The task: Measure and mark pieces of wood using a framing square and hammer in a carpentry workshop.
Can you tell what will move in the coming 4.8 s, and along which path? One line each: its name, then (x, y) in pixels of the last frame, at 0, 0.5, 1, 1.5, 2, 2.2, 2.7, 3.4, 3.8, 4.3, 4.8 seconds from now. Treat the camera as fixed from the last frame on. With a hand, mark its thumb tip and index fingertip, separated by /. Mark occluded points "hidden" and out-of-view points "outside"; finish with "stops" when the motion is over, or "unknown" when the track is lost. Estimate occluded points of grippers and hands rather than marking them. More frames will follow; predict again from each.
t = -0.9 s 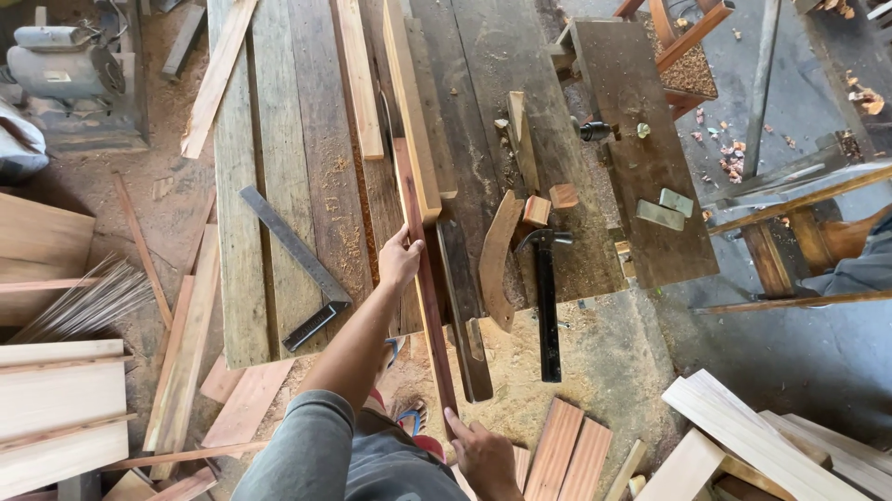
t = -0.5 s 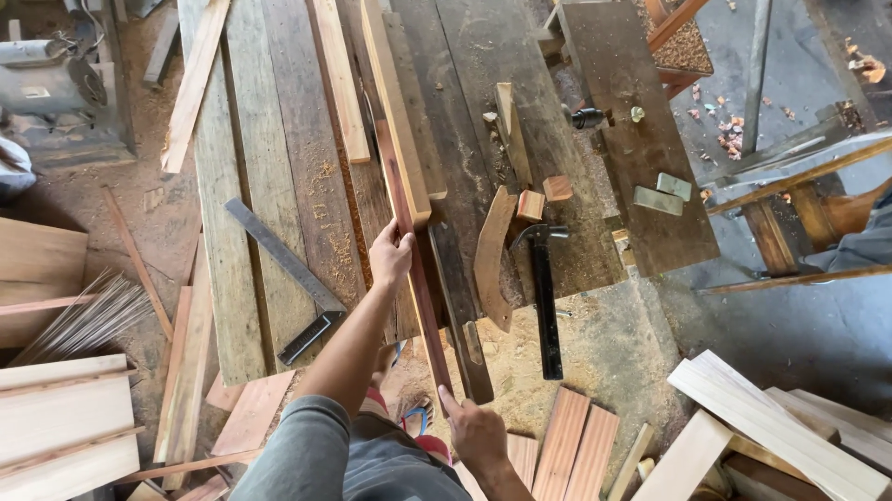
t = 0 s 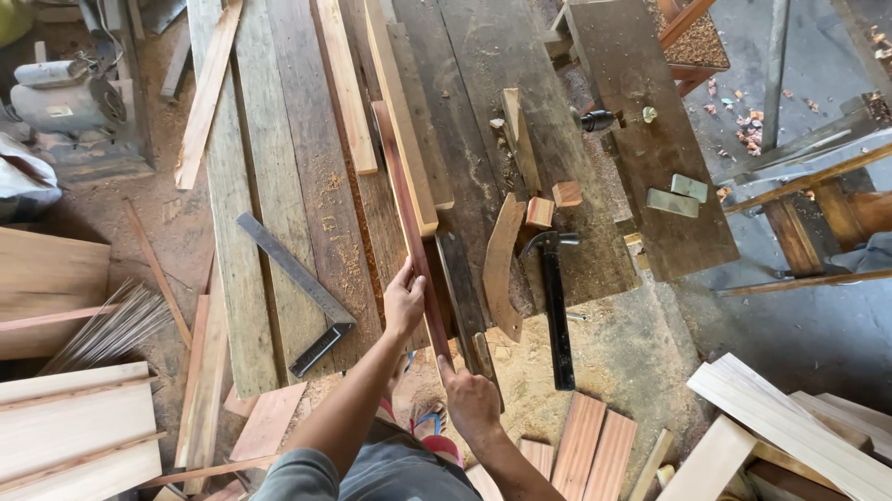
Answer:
long reddish wood strip: (413, 239) (409, 213) (404, 187) (398, 159) (392, 154) (393, 139) (388, 116) (389, 112) (383, 94) (377, 77) (376, 67)
curved wooden push stick: (498, 266) (498, 266) (498, 266) (498, 266) (498, 266) (503, 262) (533, 284) (436, 270) (422, 238) (408, 213) (405, 199)
left hand: (422, 276)/(409, 253) (416, 250)/(404, 229) (414, 255)/(407, 236) (424, 320)/(417, 265) (424, 289)/(411, 250) (423, 272)/(412, 233) (415, 244)/(406, 205) (418, 240)/(409, 201) (397, 223)/(390, 198) (337, 222)/(327, 210) (335, 225)/(325, 215)
right hand: (458, 378)/(442, 354) (450, 351)/(437, 329) (442, 320)/(430, 301) (432, 289)/(426, 270) (495, 294)/(508, 278) (500, 320)/(526, 293) (524, 335)/(539, 319) (446, 334)/(457, 288) (427, 293)/(438, 248) (415, 270)/(425, 224) (411, 253)/(422, 206)

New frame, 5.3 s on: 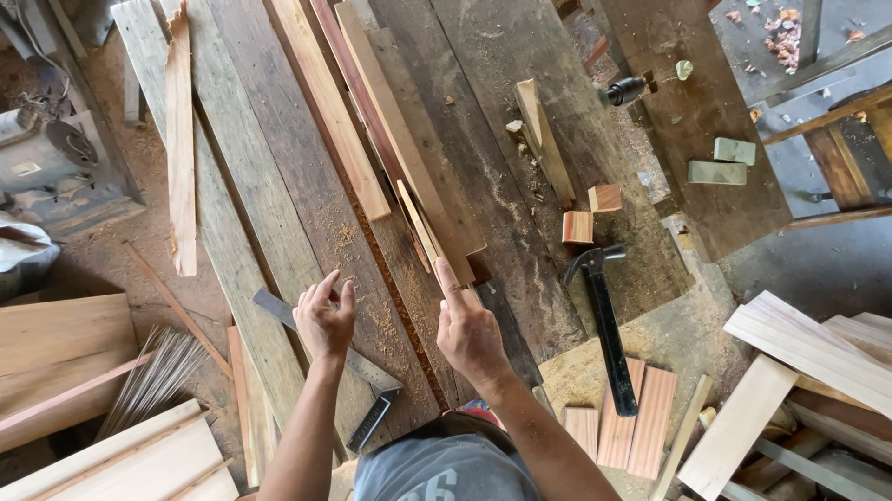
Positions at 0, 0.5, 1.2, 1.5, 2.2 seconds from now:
long reddish wood strip: (362, 100) (317, 14) outside outside outside
curved wooden push stick: (425, 241) (400, 171) (553, 285) (548, 291) (538, 289)
left hand: (349, 284)/(335, 273) (296, 212)/(287, 202) (365, 76)/(349, 76) (365, 81)/(345, 66) (368, 66)/(343, 68)
right hand: (443, 305)/(448, 256) (417, 220)/(414, 172) (563, 342)/(562, 312) (579, 347)/(559, 327) (558, 358)/(547, 323)

